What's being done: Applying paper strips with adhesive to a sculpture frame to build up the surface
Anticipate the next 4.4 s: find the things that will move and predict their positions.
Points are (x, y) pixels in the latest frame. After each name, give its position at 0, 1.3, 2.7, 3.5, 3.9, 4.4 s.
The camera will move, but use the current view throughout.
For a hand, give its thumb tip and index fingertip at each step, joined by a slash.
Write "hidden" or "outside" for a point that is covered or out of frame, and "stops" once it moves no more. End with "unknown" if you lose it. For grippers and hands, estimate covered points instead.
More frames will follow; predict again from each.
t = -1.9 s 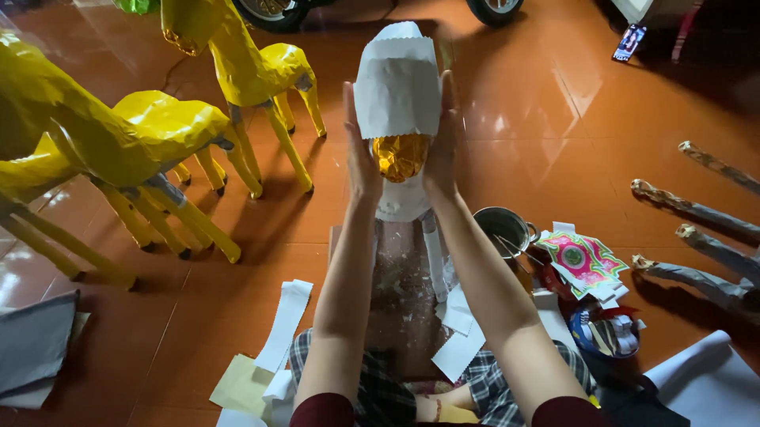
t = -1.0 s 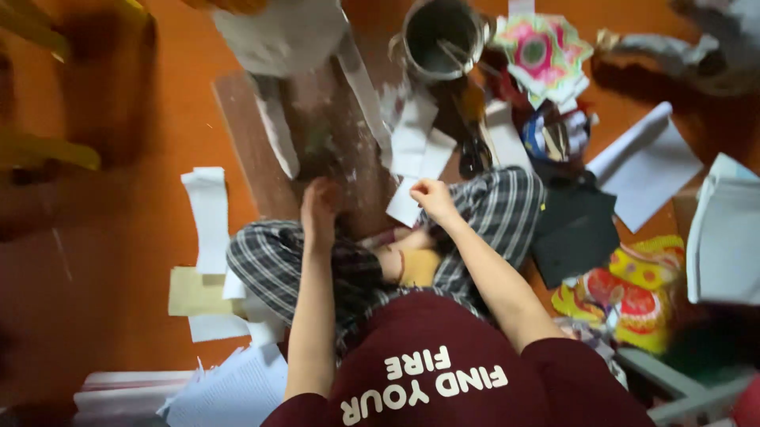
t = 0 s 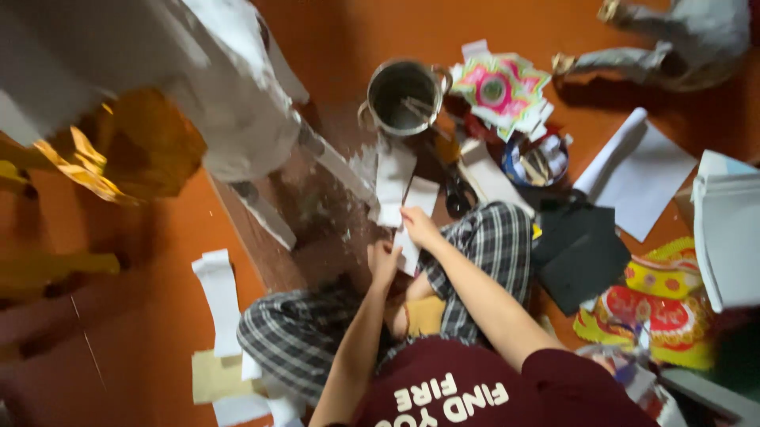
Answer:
white paper strip: (414, 225) (415, 232) (346, 228) (347, 231) (336, 223) (332, 224)
thin glue stick: (423, 116) (423, 116) (412, 190) (331, 217) (369, 260) (383, 252)
left hand: (404, 247)/(393, 248) (408, 227)/(406, 230) (353, 239)/(351, 234) (353, 246)/(356, 246) (349, 245)/(354, 244) (342, 244)/(346, 243)
right hand: (403, 218)/(397, 208) (401, 165)/(393, 160) (426, 171)/(411, 180) (371, 226)/(356, 220) (410, 270)/(396, 265) (416, 265)/(400, 257)

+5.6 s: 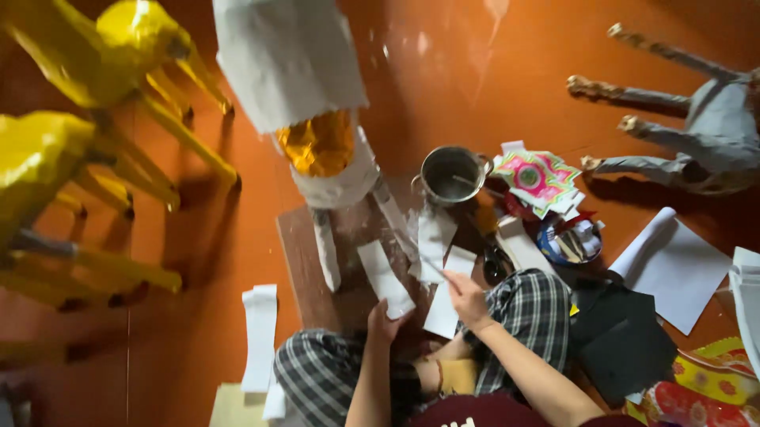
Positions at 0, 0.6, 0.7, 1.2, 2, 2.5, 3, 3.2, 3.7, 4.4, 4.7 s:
white paper strip: (385, 279) (379, 275) (367, 271) (331, 239) (303, 103) (298, 97) (293, 94) (293, 94) (286, 95) (287, 92) (299, 110)
thin glue stick: (435, 269) (462, 188) stops
left hand: (385, 296)/(391, 293) (357, 274)/(372, 273) (357, 277)/(385, 273) (284, 253)/(299, 248) (229, 113)/(223, 112) (245, 93)/(232, 78) (245, 93)/(228, 72) (249, 84)/(238, 67) (242, 81)/(244, 75) (259, 105)/(233, 82) (227, 128)/(214, 75)
right hand: (450, 278)/(442, 268) (394, 275)/(376, 270) (375, 265)/(376, 267) (395, 237)/(399, 241) (361, 73)/(349, 68) (360, 71)/(341, 75) (349, 68)/(332, 73) (349, 65)/(334, 75) (335, 67)/(326, 85) (330, 82)/(328, 62) (376, 70)/(364, 22)

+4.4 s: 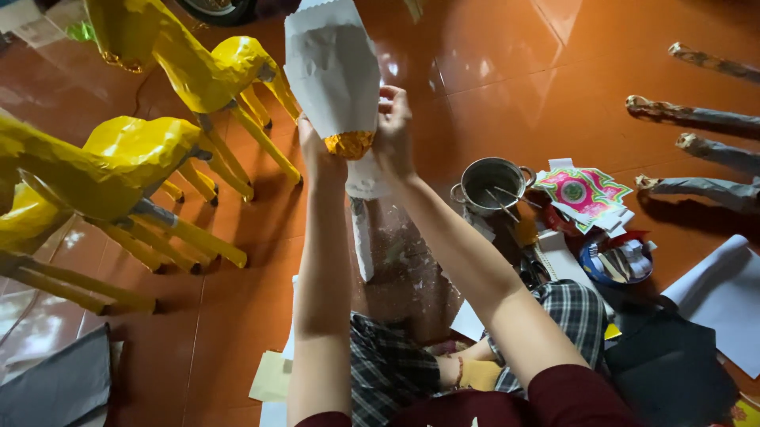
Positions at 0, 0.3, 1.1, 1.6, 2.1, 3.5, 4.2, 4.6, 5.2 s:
white paper-covered horse sculpture: (356, 145) (356, 145) (356, 145) (356, 145) (356, 145) (344, 169) (319, 156) (400, 205) (402, 203)
white paper strip: (341, 111) (345, 120) (357, 116) (352, 119) (332, 134) (332, 134) hidden hidden hidden
left hand: (319, 121)/(302, 104) (291, 132)/(288, 94) (299, 126)/(316, 98) (352, 133)/(313, 109) (297, 166)/(304, 153) (408, 195)/(381, 191) (330, 234)/(330, 230) (367, 272)/(367, 247) (372, 288)/(362, 274)
right hand: (375, 103)/(375, 88) (405, 89)/(401, 54) (404, 124)/(378, 102) (367, 110)/(390, 71) (423, 138)/(425, 127) (539, 280)/(512, 268) (533, 273)/(512, 264) (496, 288)/(494, 280) (465, 272)/(469, 258)

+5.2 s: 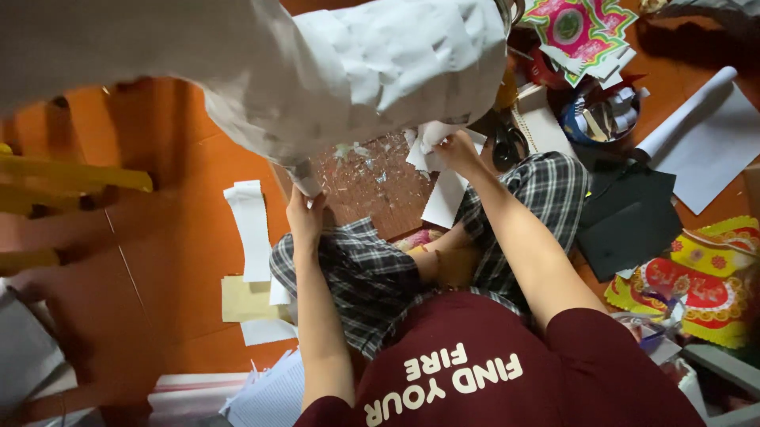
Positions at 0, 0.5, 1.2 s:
white paper-covered horse sculpture: (344, 77) (345, 76) (321, 14)
left hand: (326, 194)/(310, 179) (337, 198)/(307, 174) (261, 207)/(249, 204)
right hand: (432, 147)/(435, 128) (436, 149)/(436, 117) (404, 179)/(408, 157)

